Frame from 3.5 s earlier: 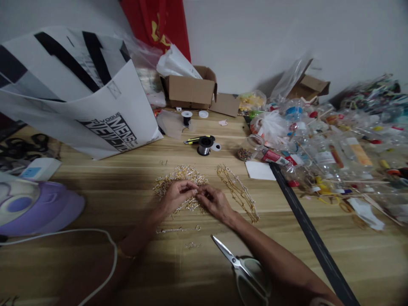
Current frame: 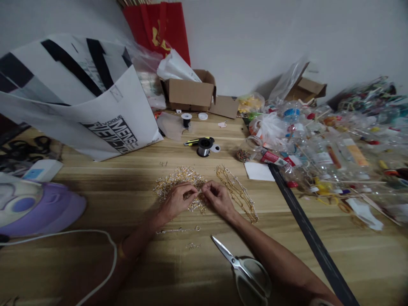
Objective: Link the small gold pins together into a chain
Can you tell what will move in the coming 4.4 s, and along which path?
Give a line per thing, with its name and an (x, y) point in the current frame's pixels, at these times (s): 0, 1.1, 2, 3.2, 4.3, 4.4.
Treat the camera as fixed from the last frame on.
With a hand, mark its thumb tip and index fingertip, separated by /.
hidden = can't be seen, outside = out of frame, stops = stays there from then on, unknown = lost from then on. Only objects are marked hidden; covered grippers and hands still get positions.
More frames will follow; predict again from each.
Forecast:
small gold pin: (198, 192) (194, 185) (193, 188) (212, 202) (197, 209) (199, 207)
left hand: (196, 193)/(198, 196) (195, 185)/(192, 188) (193, 187)/(192, 190) (207, 198)/(211, 203) (197, 213)/(197, 209) (197, 219)/(199, 208)

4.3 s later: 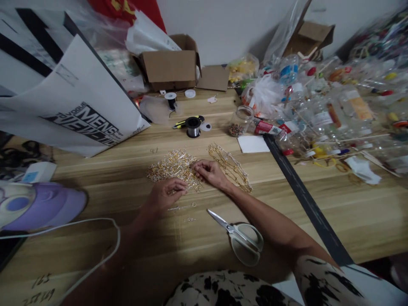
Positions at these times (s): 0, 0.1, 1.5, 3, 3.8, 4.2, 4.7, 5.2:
short chain of gold pins: (193, 167) (193, 167) (193, 167) (195, 163) (197, 162) (198, 161) (203, 158) (207, 155)
small gold pin: (187, 189) (189, 187) (198, 211) hidden hidden hidden hidden hidden
left hand: (187, 192)/(188, 188) (187, 197)/(190, 187) (195, 211)/(197, 213) (182, 176)/(184, 178) (189, 171)/(191, 172) (188, 169)/(190, 172) (185, 169)/(186, 172) (184, 168)/(184, 171)
right hand: (195, 167)/(193, 170) (194, 167)/(193, 170) (195, 168)/(193, 170) (199, 163)/(193, 161) (199, 161)/(196, 158) (200, 160)/(201, 162) (203, 156)/(205, 160) (207, 154)/(208, 158)

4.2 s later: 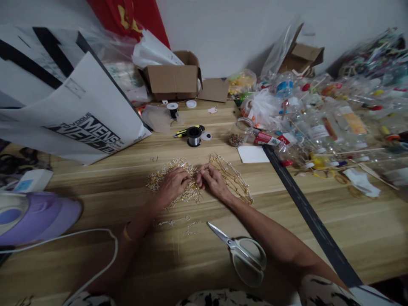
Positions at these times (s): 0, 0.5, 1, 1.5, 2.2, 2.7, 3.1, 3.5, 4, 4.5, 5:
short chain of gold pins: (200, 171) (204, 168) (208, 166) (207, 165) stops
right hand: (202, 170)/(202, 173) (205, 166)/(206, 171) (208, 164)/(209, 168) (206, 166)/(208, 169) stops

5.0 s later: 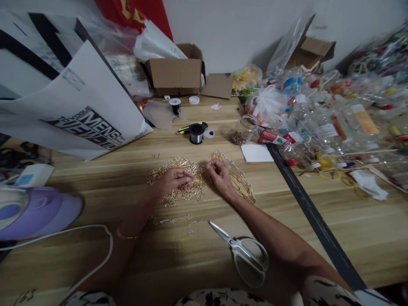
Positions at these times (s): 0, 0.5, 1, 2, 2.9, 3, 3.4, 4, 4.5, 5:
short chain of gold pins: (207, 165) (207, 165) (206, 165) (207, 166) (208, 166) (207, 166) (207, 166) (205, 169) (202, 172) (200, 172)
small gold pin: (193, 178) (192, 180) (193, 180) (202, 190) (204, 234) (201, 234) stops
left hand: (193, 180)/(193, 179) (193, 185)/(194, 179) (193, 182)/(194, 180) (202, 194)/(204, 193) (203, 238)/(204, 244) (199, 238)/(200, 244) (192, 244)/(191, 247) (182, 190)/(183, 192) (188, 188)/(188, 191) (187, 192)/(187, 198)
right hand: (206, 166)/(208, 170) (207, 166)/(208, 169) (207, 166)/(208, 170) (207, 166)/(208, 170) (207, 166)/(209, 170) (207, 167)/(209, 170) (207, 166)/(208, 170) (205, 169)/(206, 172) (202, 173)/(203, 176) (202, 173)/(202, 176)

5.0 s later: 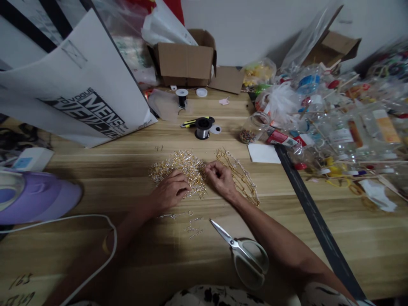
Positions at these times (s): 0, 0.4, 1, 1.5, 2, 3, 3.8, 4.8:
short chain of gold pins: (205, 169) (204, 169) (200, 176) (194, 185) (189, 186) (193, 184) (203, 169) (203, 167)
left hand: (190, 188)/(190, 194) (193, 188)/(195, 189) (191, 181)/(191, 180) (193, 183)/(192, 186) (189, 183)/(188, 188) (191, 184)/(192, 189) (188, 182)/(190, 182) (188, 178)/(190, 180)
right hand: (207, 170)/(207, 172) (206, 170)/(206, 173) (202, 177)/(202, 179) (197, 187)/(196, 187) (193, 194)/(189, 183) (196, 187)/(192, 190) (206, 173)/(202, 174) (207, 170)/(205, 172)

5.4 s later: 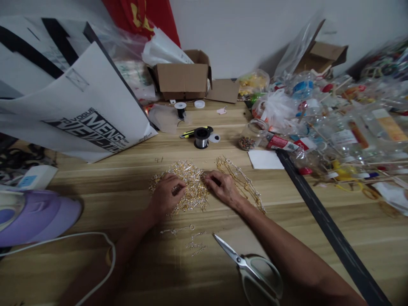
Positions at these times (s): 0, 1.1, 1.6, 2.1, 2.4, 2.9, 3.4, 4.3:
left hand: (184, 187)/(185, 190) (186, 188)/(189, 187) (187, 189)/(189, 186) (191, 191)/(197, 188) (191, 189)/(192, 192) (188, 185)/(189, 189) (193, 192)/(195, 192) (189, 187)/(196, 186)

